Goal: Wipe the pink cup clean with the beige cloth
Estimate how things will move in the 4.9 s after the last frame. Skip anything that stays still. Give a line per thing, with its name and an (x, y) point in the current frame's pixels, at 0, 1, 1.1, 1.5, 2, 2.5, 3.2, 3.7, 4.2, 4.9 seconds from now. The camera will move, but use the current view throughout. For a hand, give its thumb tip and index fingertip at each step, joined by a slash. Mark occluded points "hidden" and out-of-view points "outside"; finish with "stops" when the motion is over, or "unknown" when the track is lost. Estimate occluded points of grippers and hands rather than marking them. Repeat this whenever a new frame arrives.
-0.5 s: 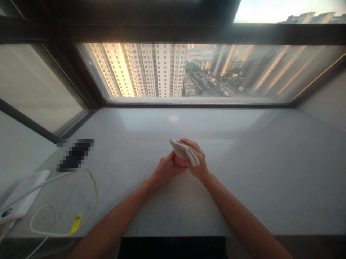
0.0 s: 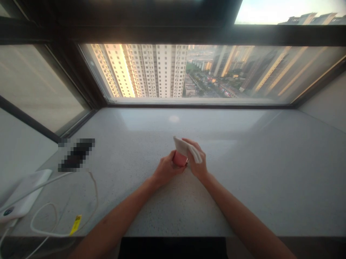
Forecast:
beige cloth: (188, 150) (193, 143) (193, 145) (185, 149) (174, 161) (190, 147) (179, 154) (200, 145) (190, 148) (183, 156)
left hand: (184, 167)/(181, 158) (186, 166)/(181, 152) (187, 168)/(182, 151) (183, 167)/(179, 160) (185, 165)/(182, 157) (186, 167)/(180, 154) stops
right hand: (187, 155)/(181, 145) (195, 143)/(189, 142) (191, 147)/(187, 141) (181, 155)/(177, 147) (176, 166)/(169, 155) (191, 143)/(188, 142) (178, 159)/(173, 147) (197, 147)/(193, 140) (191, 143)/(185, 145) (183, 157)/(177, 147)

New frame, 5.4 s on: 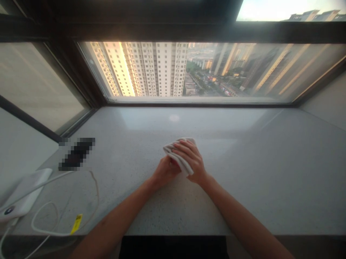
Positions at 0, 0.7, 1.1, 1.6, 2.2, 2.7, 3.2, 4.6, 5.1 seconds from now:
pink cup: (175, 160) (176, 160) (177, 160) (176, 160) (182, 156) (172, 158) (175, 157) (180, 154) (177, 155)
beige cloth: (180, 157) (177, 159) (181, 155) (181, 155) (192, 146) (177, 153) (182, 149) (190, 145) (188, 147)
left hand: (185, 165)/(181, 155) (185, 166)/(182, 154) (184, 165)/(181, 155) (186, 162)/(182, 151) (183, 167)/(181, 149) (178, 164)/(175, 155) (179, 164)/(174, 153) (183, 163)/(178, 147) (182, 163)/(177, 153)
right hand: (182, 159)/(175, 149) (180, 160)/(175, 150) (183, 155)/(178, 146) (182, 161)/(175, 151) (193, 149)/(188, 140) (177, 159)/(172, 146) (182, 158)/(175, 145) (189, 149)/(183, 139) (186, 150)/(179, 141)

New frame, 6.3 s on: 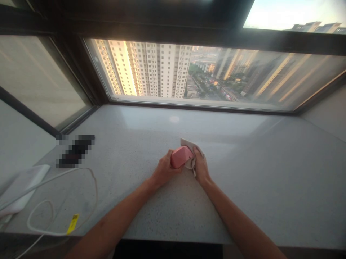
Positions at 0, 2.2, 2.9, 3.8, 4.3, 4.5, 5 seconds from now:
pink cup: (182, 156) (175, 149) (179, 153) stops
beige cloth: (191, 153) (197, 147) (191, 151) (234, 148) (184, 184) (176, 185) (175, 188)
left hand: (183, 166)/(179, 154) (168, 146)/(169, 139) (183, 164)/(174, 144) (181, 162)/(171, 144) (174, 162)/(171, 145) (166, 160)/(167, 143) (164, 149)/(163, 140)
right hand: (194, 146)/(186, 146) (199, 149)/(199, 137) (193, 147)/(189, 140) (242, 156)/(253, 141) (161, 202)/(168, 173) (149, 205)/(161, 173) (192, 147)/(195, 139)

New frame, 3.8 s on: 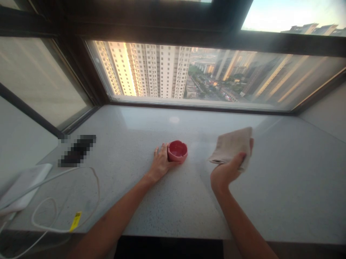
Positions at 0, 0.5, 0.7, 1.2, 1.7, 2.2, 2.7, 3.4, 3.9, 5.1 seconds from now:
pink cup: (177, 152) (177, 152) (177, 152) (177, 152) (177, 152) (177, 152) (177, 152) (177, 152) (246, 146) (253, 148)
beige cloth: (234, 147) (184, 183) (177, 184) stops
left hand: (181, 161)/(171, 144) (174, 162)/(171, 144) (167, 160)/(168, 143) (164, 149)/(164, 140) stops
right hand: (241, 154)/(252, 140) (161, 201)/(169, 172) (150, 203)/(161, 172) (192, 147)/(195, 139) (192, 148)/(194, 140) (192, 148)/(194, 140) (191, 148)/(194, 140) (166, 153)/(163, 143) (233, 140)/(233, 135) unknown

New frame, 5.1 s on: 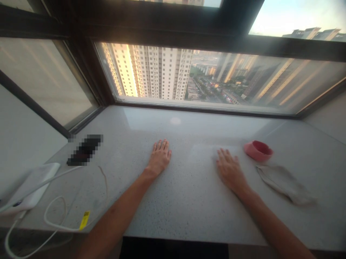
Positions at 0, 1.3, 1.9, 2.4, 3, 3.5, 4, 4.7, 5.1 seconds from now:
pink cup: (258, 151) (258, 151) (258, 151) (258, 151) (185, 130) (126, 139) stops
beige cloth: (284, 184) (284, 184) (284, 184) (284, 184) (284, 184) (284, 184) (197, 184) (88, 183) (88, 183)
left hand: (171, 151)/(169, 142) (169, 151)/(168, 142) (169, 151)/(167, 143) (169, 152)/(169, 144) (173, 156)/(176, 149) (173, 156)/(176, 149) (184, 153)/(191, 150) (172, 155)/(171, 145) (171, 155)/(170, 145)

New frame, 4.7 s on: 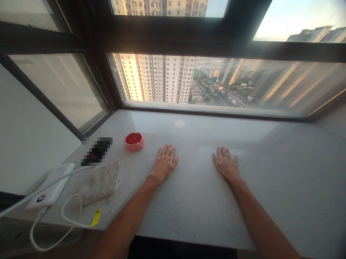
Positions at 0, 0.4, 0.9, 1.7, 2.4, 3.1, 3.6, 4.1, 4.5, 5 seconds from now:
pink cup: (134, 142) (134, 142) (134, 142) (134, 142) (180, 150) (197, 157) stops
beige cloth: (98, 184) (98, 184) (98, 184) (98, 184) (98, 184) (103, 182) (200, 197) (199, 194) stops
left hand: (177, 158)/(176, 148) (177, 158)/(175, 148) (177, 158)/(175, 148) (173, 155)/(172, 147) (188, 153)/(182, 142) (140, 169)/(131, 161) (252, 251)/(239, 208) (176, 144)/(174, 137) (174, 149)/(172, 141) (174, 149)/(172, 141)

